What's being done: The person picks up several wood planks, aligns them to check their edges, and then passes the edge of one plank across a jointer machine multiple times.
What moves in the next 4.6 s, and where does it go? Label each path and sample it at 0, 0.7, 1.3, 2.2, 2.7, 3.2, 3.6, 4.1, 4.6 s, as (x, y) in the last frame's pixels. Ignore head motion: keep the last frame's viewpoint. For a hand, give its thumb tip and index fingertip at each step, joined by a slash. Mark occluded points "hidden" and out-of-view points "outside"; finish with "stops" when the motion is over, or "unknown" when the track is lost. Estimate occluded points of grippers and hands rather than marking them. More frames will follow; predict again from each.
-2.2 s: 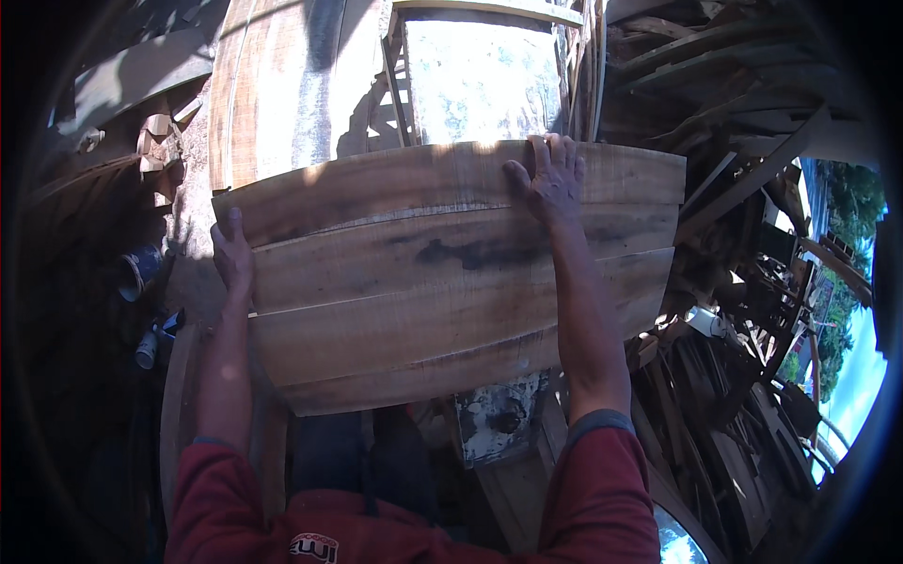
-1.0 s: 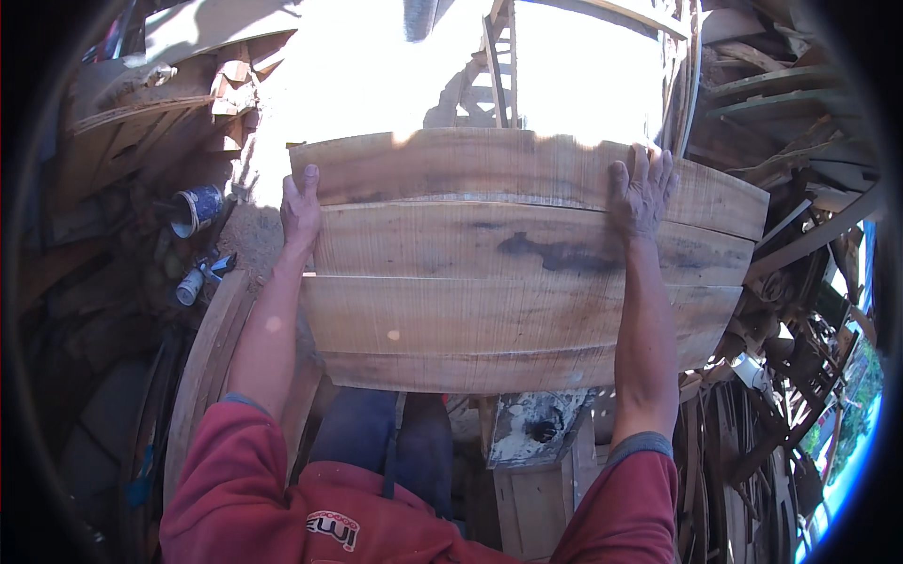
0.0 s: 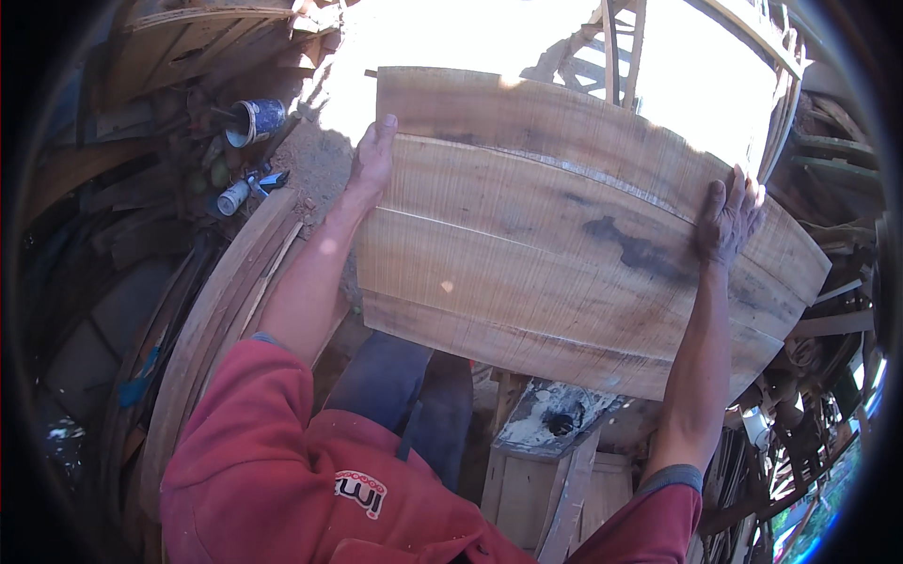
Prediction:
reddish-brown wood plank with a knot: (578, 133) (579, 133) (608, 140) (621, 145) (625, 145) (669, 171) (684, 170) (696, 176) (696, 182)
wood plank with a dark stain: (571, 216) (571, 216) (592, 218) (593, 222) (590, 219) (642, 243) stops
wood plank with a white spot: (531, 354) (531, 354) (531, 354) (531, 354) (531, 354) (531, 354) (531, 354) (563, 345) (569, 340)
left hand: (388, 115)/(394, 122) (391, 115)/(391, 130) (387, 164)/(395, 171) (364, 159)/(377, 161) (344, 158)/(351, 155) (360, 162)/(369, 159) (404, 130)/(378, 102) (653, 186)/(651, 105) (654, 198)/(648, 116)
right hand: (718, 182)/(742, 165) (718, 182)/(741, 164) (720, 183)/(747, 167) (714, 181)/(737, 167) (713, 189)/(735, 173) (720, 200)/(740, 188) (705, 244)/(736, 240) (591, 380)/(608, 396) (598, 355)/(615, 376)

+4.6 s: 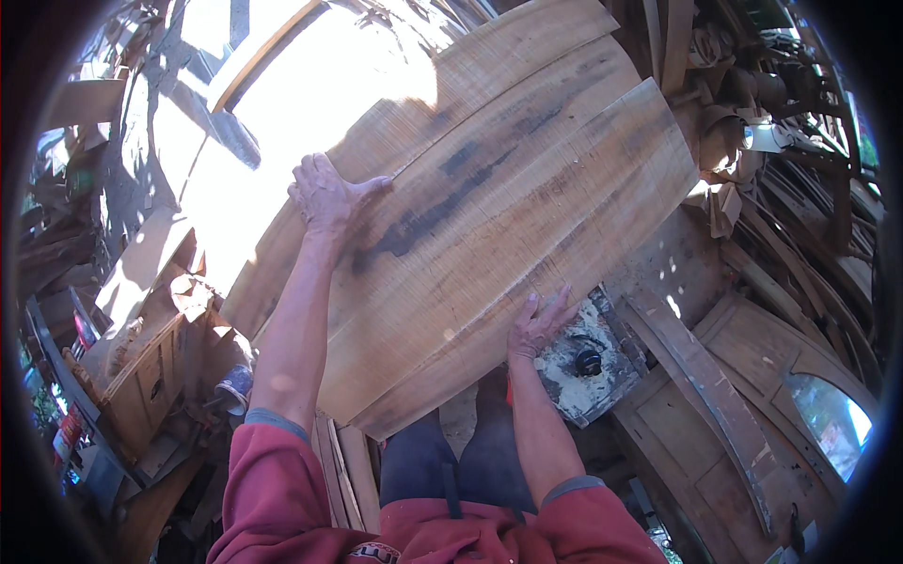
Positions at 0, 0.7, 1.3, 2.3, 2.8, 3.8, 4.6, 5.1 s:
reddish-brown wood plank with a knot: (378, 144) (427, 153) (592, 327) (575, 328) (578, 320) (568, 327) (558, 322) (563, 330)
wood plank with a dark stain: (430, 200) (430, 200) (430, 200) (430, 200) (430, 200) (452, 160) (462, 205) (462, 205)
plain light wood plank: (468, 259) (468, 259) (468, 259) (468, 259) (482, 259) (524, 259) stops
wood plank with a white spot: (508, 310) (519, 293) (519, 293) hidden hidden (548, 297) stops
left hand: (391, 183)/(325, 159) (330, 177)/(312, 211) (506, 375)/(480, 389) unknown
right hand: (534, 294)/(572, 288) (565, 352)/(582, 332) (573, 360)/(576, 343) (544, 351)/(581, 350) (535, 349)/(576, 347) (527, 346)/(570, 349) (475, 392)/(511, 381) (485, 395)/(515, 385)

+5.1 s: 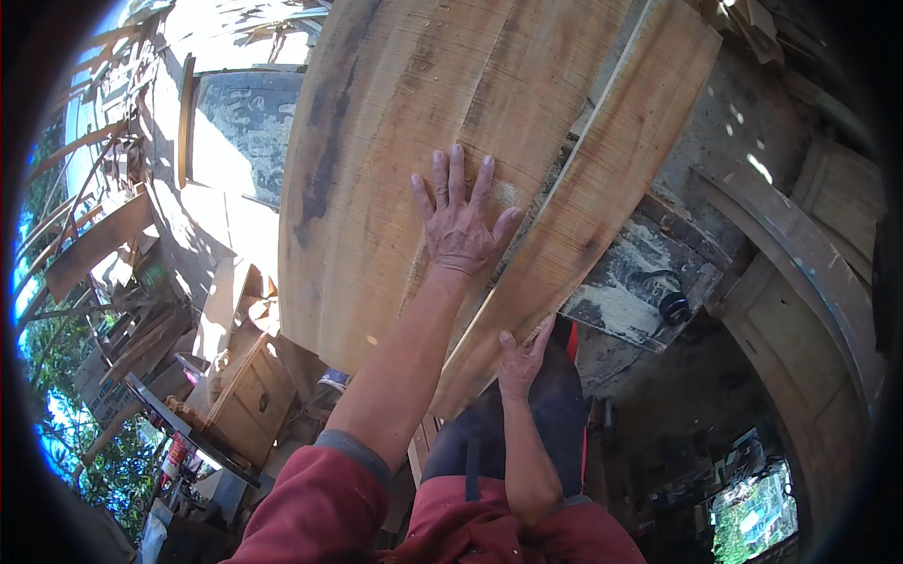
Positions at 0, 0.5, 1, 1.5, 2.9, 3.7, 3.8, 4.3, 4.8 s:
right hand: (504, 333)/(549, 312) (513, 321)/(553, 302) (513, 320)/(550, 299) (510, 321)/(550, 300) (527, 256)/(594, 255) (518, 252)/(594, 255) stops

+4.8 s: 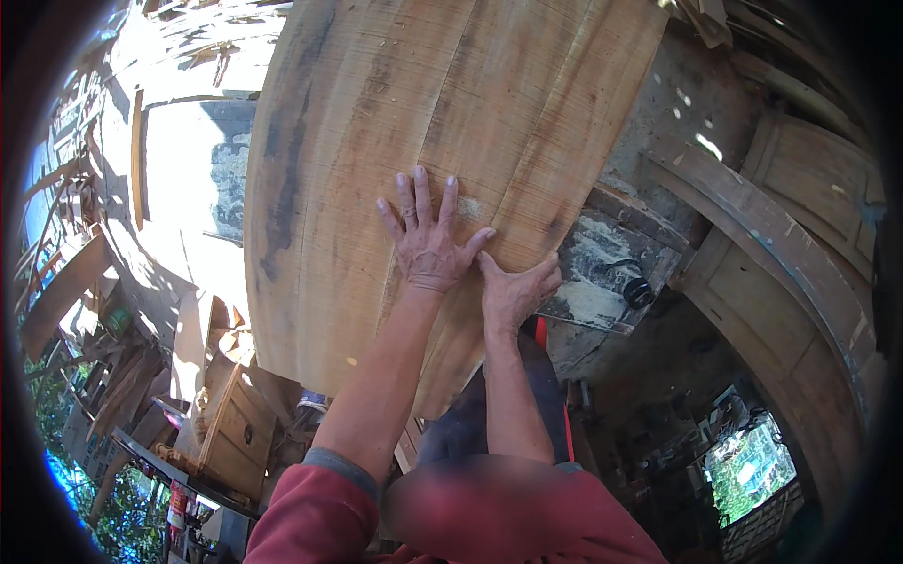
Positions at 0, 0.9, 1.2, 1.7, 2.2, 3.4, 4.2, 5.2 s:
reddish-brown wood plank with a knot: (538, 213) (538, 216) (539, 214) (539, 216) (547, 220) (547, 245) (584, 277) (582, 263)
wood plank with a white spot: (457, 203) (457, 203) (457, 203) (457, 203) (457, 203) (457, 203) (436, 206) (424, 198)
right hand: (479, 256)/(556, 255) (479, 256)/(556, 257) (479, 258)/(557, 257) (489, 255)/(553, 254) (570, 260)/(546, 253) (551, 281)/(536, 286) (583, 323)/(573, 307) (560, 321)/(552, 311)

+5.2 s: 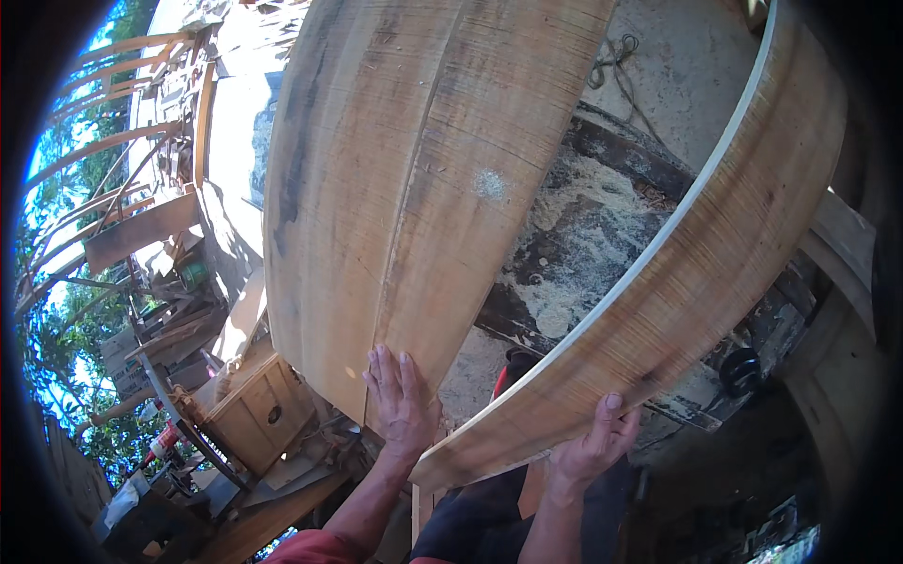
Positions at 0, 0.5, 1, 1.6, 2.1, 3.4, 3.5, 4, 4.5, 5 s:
reddish-brown wood plank with a knot: (670, 310) (599, 246) (594, 241) (596, 239) (598, 224) (585, 210) (586, 210) (560, 247) (550, 241) (714, 244)
left hand: (432, 399)/(403, 353) (395, 259)/(346, 212) (428, 243)/(369, 188) unknown
right hand: (618, 395)/(614, 377) (582, 321)/(589, 320) (564, 305)/(621, 299) (529, 292)/(623, 305) (519, 289)/(612, 299) (596, 281)/(638, 252) (599, 287)/(626, 256) (487, 425)/(513, 400) (516, 356)/(508, 363) (647, 431)/(631, 435)

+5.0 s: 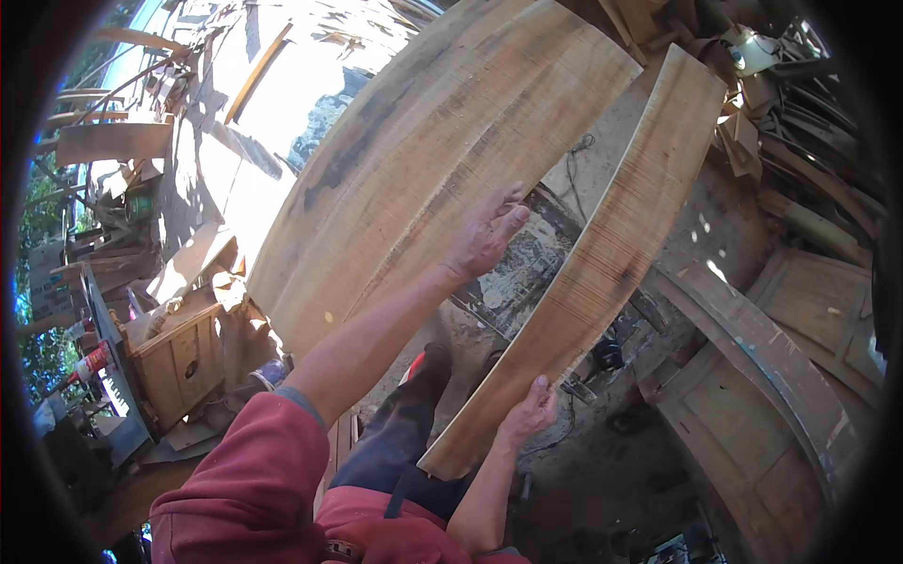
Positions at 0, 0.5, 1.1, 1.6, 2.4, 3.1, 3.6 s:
reddish-brown wood plank with a knot: (595, 275) (525, 182) (236, 199) (278, 202) (234, 207) (239, 223) (511, 464)
wood plank with a white spot: (459, 214) (459, 214) (459, 214) (439, 219) (414, 229) (409, 237) (438, 359)
left hand: (525, 215)/(521, 191) (388, 205)/(299, 142) (192, 189)/(232, 185) (249, 149)/(289, 168) (233, 162)/(266, 160) (240, 290)/(265, 299) (398, 496)/(384, 464)
right hand: (545, 376)/(531, 388) (538, 393)/(534, 401) (435, 307)/(452, 287) (471, 189)/(516, 182) (469, 196)/(512, 182) (471, 227)/(510, 196) (495, 544)/(524, 536)

